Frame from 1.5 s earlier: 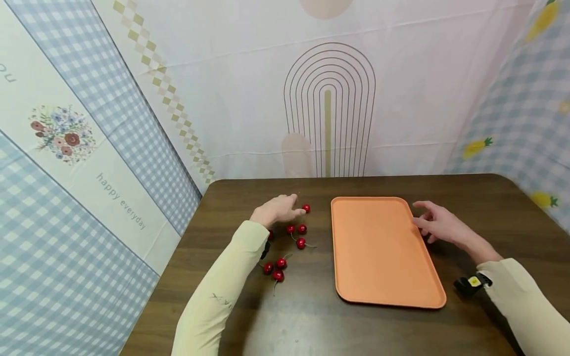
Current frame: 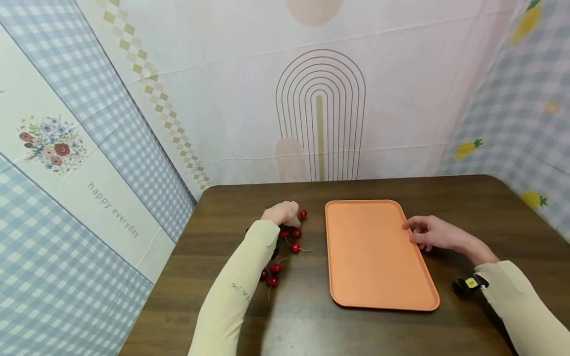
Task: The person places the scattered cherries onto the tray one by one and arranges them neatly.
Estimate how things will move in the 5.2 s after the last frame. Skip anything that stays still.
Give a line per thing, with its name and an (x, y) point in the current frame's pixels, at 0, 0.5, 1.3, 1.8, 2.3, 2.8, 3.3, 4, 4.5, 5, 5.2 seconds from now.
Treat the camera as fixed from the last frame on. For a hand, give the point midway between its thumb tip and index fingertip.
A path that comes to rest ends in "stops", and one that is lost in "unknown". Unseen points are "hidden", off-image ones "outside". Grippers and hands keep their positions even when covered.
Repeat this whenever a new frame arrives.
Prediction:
red cherry: (303, 214) (312, 202) (353, 201) (372, 211) (383, 215) stops
left hand: (295, 222) (302, 213) (341, 210) (360, 218) (372, 223) (371, 225) (367, 213) (337, 204) (296, 204) (269, 217) (263, 226)

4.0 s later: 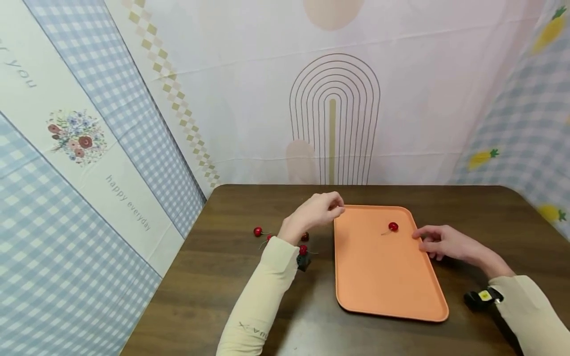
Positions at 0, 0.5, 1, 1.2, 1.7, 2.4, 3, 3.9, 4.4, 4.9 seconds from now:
red cherry: (257, 231) (257, 231) (257, 231) hidden hidden hidden (259, 224) (263, 222) (285, 211) (319, 213)
left hand: (345, 208) (304, 207) (276, 218) (270, 227) (270, 233) (267, 233) (255, 235) (261, 236) (277, 223) (309, 215)

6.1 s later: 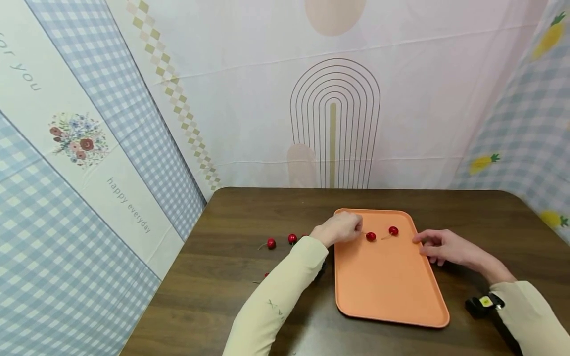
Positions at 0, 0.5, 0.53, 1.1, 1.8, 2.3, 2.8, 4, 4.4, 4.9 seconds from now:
left hand: (359, 231) (363, 232) (363, 233) (365, 234) (357, 217) (333, 217) (306, 223) (255, 244) (262, 247) (263, 247)

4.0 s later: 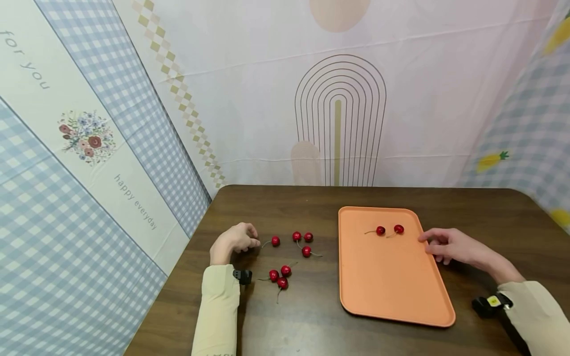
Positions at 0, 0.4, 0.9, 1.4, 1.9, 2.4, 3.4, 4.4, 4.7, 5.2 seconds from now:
red cherry: (275, 241) (275, 241) (277, 241) (296, 225) (332, 220) (354, 223) (360, 228) stops
left hand: (260, 241) (266, 245) (268, 244) (284, 229) (322, 224) (339, 225) (350, 230) (329, 224) (318, 227) (301, 247)

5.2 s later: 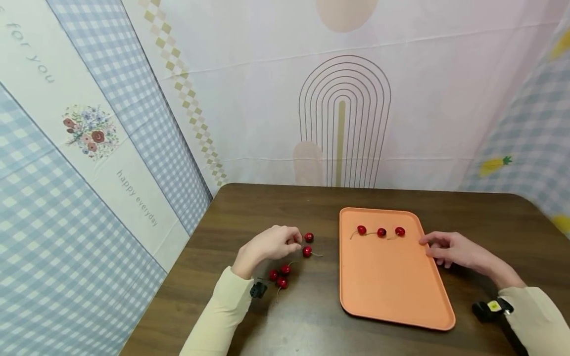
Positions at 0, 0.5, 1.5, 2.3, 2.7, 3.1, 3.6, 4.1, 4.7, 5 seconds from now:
red cherry: (274, 275) (274, 275) (274, 272) (302, 256) (324, 246) (349, 240) (373, 239) (390, 240) (402, 249) (403, 250)
left hand: (302, 247) (275, 265) (264, 277) (291, 260) (313, 252) (338, 245) (360, 242) (377, 242) (392, 250) (392, 250)

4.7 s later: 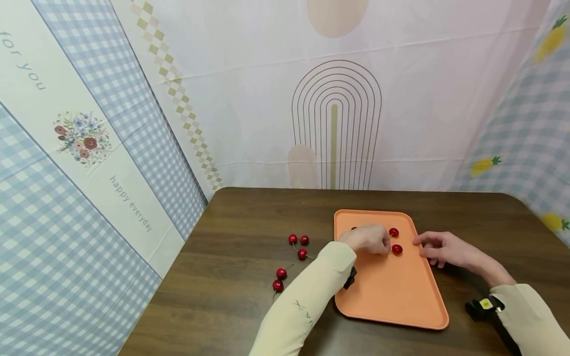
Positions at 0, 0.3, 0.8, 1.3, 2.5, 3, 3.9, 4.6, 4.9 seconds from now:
left hand: (386, 251) (386, 251) (383, 244) (388, 251) (373, 241) (344, 245) (300, 257) (292, 268) (288, 265)

